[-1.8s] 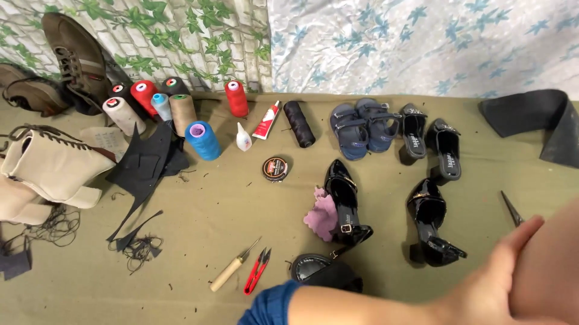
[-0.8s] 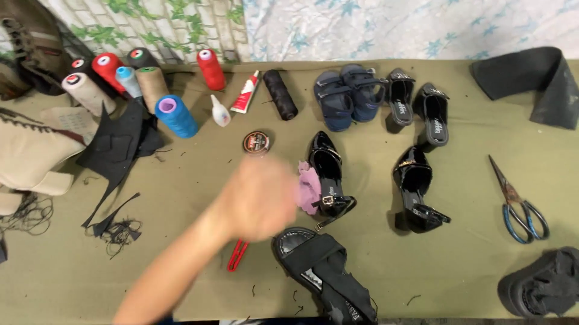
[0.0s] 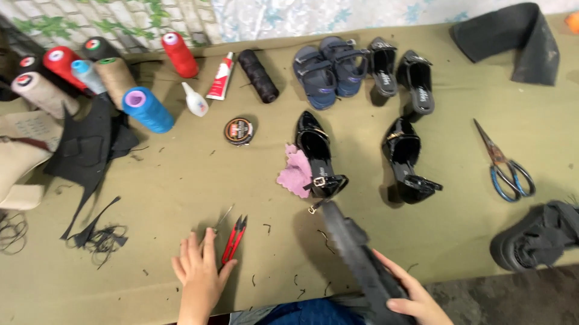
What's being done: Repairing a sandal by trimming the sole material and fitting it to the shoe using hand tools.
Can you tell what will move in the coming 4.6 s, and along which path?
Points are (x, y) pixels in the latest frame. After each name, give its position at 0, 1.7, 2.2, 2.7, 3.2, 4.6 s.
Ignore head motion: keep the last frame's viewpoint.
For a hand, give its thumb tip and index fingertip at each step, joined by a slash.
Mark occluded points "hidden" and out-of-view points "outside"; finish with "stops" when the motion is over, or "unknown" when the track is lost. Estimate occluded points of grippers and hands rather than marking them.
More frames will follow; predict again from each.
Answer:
black platform sandal: (364, 262) (413, 205) (372, 206) (346, 207) (324, 215) (325, 217)
left hand: (236, 260)/(210, 231) (352, 309)/(332, 322) (335, 224)/(336, 220) (308, 319)/(317, 304) (324, 248)/(326, 240) (325, 234)/(333, 215)
right hand: (389, 301)/(376, 253) (383, 258)/(418, 212) (348, 259)/(383, 213) (338, 263)/(359, 219) (339, 253)/(347, 242) (349, 250)/(351, 214)

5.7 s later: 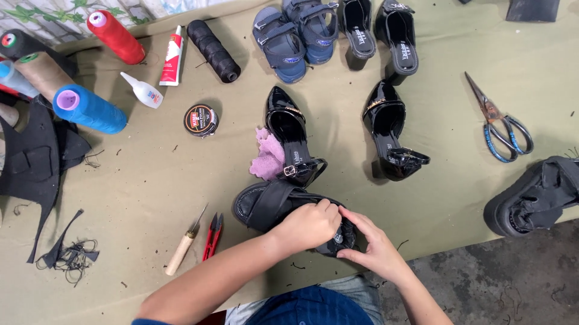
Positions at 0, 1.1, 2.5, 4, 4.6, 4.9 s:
left hand: (326, 218)/(330, 218) (318, 229)/(323, 226) (286, 221)/(284, 223) (283, 235)/(285, 244) (291, 235)/(299, 216) (297, 207)/(299, 203)
right hand: (336, 253)/(340, 209) (338, 248)/(341, 205) (359, 217)/(359, 195) (330, 265)/(329, 250) (323, 232)/(320, 236) (327, 229)/(324, 234)

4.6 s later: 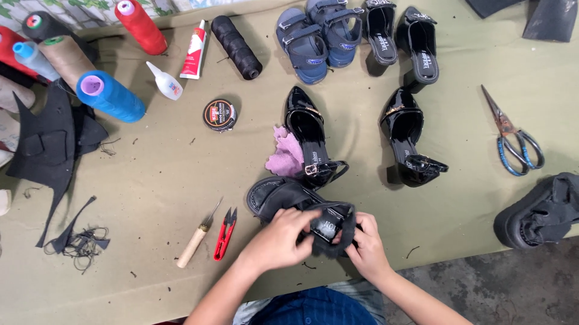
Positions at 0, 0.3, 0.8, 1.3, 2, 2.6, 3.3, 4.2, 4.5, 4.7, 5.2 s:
left hand: (311, 236)/(319, 218) (317, 209)/(319, 205) (308, 232)/(308, 236) (324, 240)/(320, 222) (322, 233)/(317, 231) (320, 233)/(318, 229) (320, 234)/(315, 231) (340, 259)/(347, 244) (328, 249)/(329, 252) (330, 250)/(329, 254) (330, 250)/(327, 247)
right hand: (341, 235)/(337, 239) (345, 233)/(342, 238) (346, 239)/(335, 231) (337, 238)/(336, 239) (335, 237)/(333, 234) (336, 247)/(345, 250) (330, 246)/(340, 250) (349, 222)/(345, 231) (346, 254)/(349, 226) (335, 259)/(353, 220) (334, 253)/(369, 215)

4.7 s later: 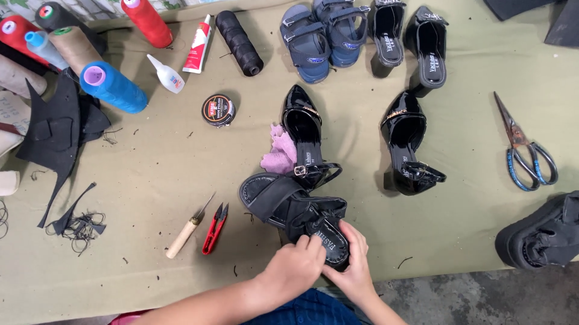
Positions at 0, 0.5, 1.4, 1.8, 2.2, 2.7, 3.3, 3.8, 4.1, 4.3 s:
black platform sandal: (296, 217) (295, 213) (289, 207) (287, 209) (286, 212) (286, 211) (286, 210) (292, 218) (286, 225) (279, 233)
left hand: (313, 254)/(312, 257) (315, 254)/(312, 250) (312, 229)/(316, 236) (318, 219)/(317, 225) (320, 219)/(323, 224) (320, 218)/(322, 225) (318, 220)/(320, 226) (332, 248)/(336, 244) (316, 264)/(320, 258) (296, 272)/(295, 265)
right hand: (319, 263)/(341, 225) (318, 257)/(357, 221) (328, 251)/(329, 232) (337, 245)/(341, 237) (339, 243)/(349, 244) (338, 239)/(346, 243) (371, 226)/(370, 235) (326, 269)/(340, 231) (319, 284)/(338, 242) (306, 287)/(324, 246)

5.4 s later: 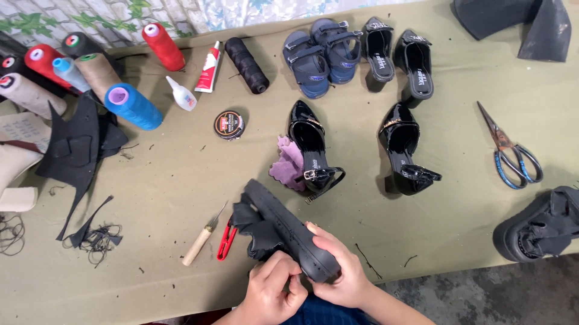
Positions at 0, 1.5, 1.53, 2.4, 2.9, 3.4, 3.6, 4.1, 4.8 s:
black platform sandal: (283, 231) (298, 226) (298, 226) (303, 228) (299, 226) (306, 230) (310, 227) (311, 225) (284, 210)
left hand: (294, 271)/(296, 274) (290, 236)/(299, 231) (290, 235)/(298, 232) (277, 283)/(282, 294) (298, 244)/(301, 243) (306, 304)/(297, 311) (307, 306)/(305, 305) (300, 221)/(304, 218) (287, 276)/(294, 277)
right hand: (310, 274)/(314, 239) (335, 269)/(329, 242) (335, 269)/(329, 242) (339, 268)/(332, 244) (339, 267)/(331, 246) (344, 258)/(344, 235) (350, 254)/(349, 230) (351, 255)/(348, 228) (345, 223)/(340, 200)

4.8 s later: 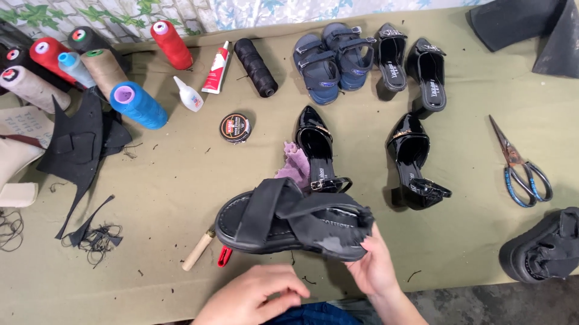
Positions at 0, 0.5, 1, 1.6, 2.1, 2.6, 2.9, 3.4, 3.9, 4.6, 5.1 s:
black platform sandal: (294, 221) (279, 231) (280, 228) stops
red thread snips: (225, 255) (225, 255) (225, 255) (225, 255) (225, 255) (225, 255) (225, 255) (225, 255) (215, 263) (204, 272) (308, 263)
wooden-handled awl: (203, 245) (203, 245) (203, 245) (203, 245) (203, 245) (203, 245) (203, 245) (203, 245) (204, 238) (180, 223) (180, 223)
left hand: (299, 295)/(305, 296) (306, 233)/(305, 200) (311, 212)/(309, 208) (310, 212)/(307, 211) (307, 224)/(300, 223) (308, 228)/(297, 227) (311, 234)/(302, 232) (312, 234)/(309, 229) (231, 246)/(232, 239) (212, 292)/(203, 278) (315, 274)/(295, 281)
right hand: (357, 238)/(351, 213) (333, 235)/(333, 230) (338, 227)/(336, 231) (337, 230)/(334, 231) (334, 242)/(334, 232) (333, 245)/(334, 228) (334, 245)/(332, 240) (322, 239)/(324, 242) (327, 240)/(329, 241) stops

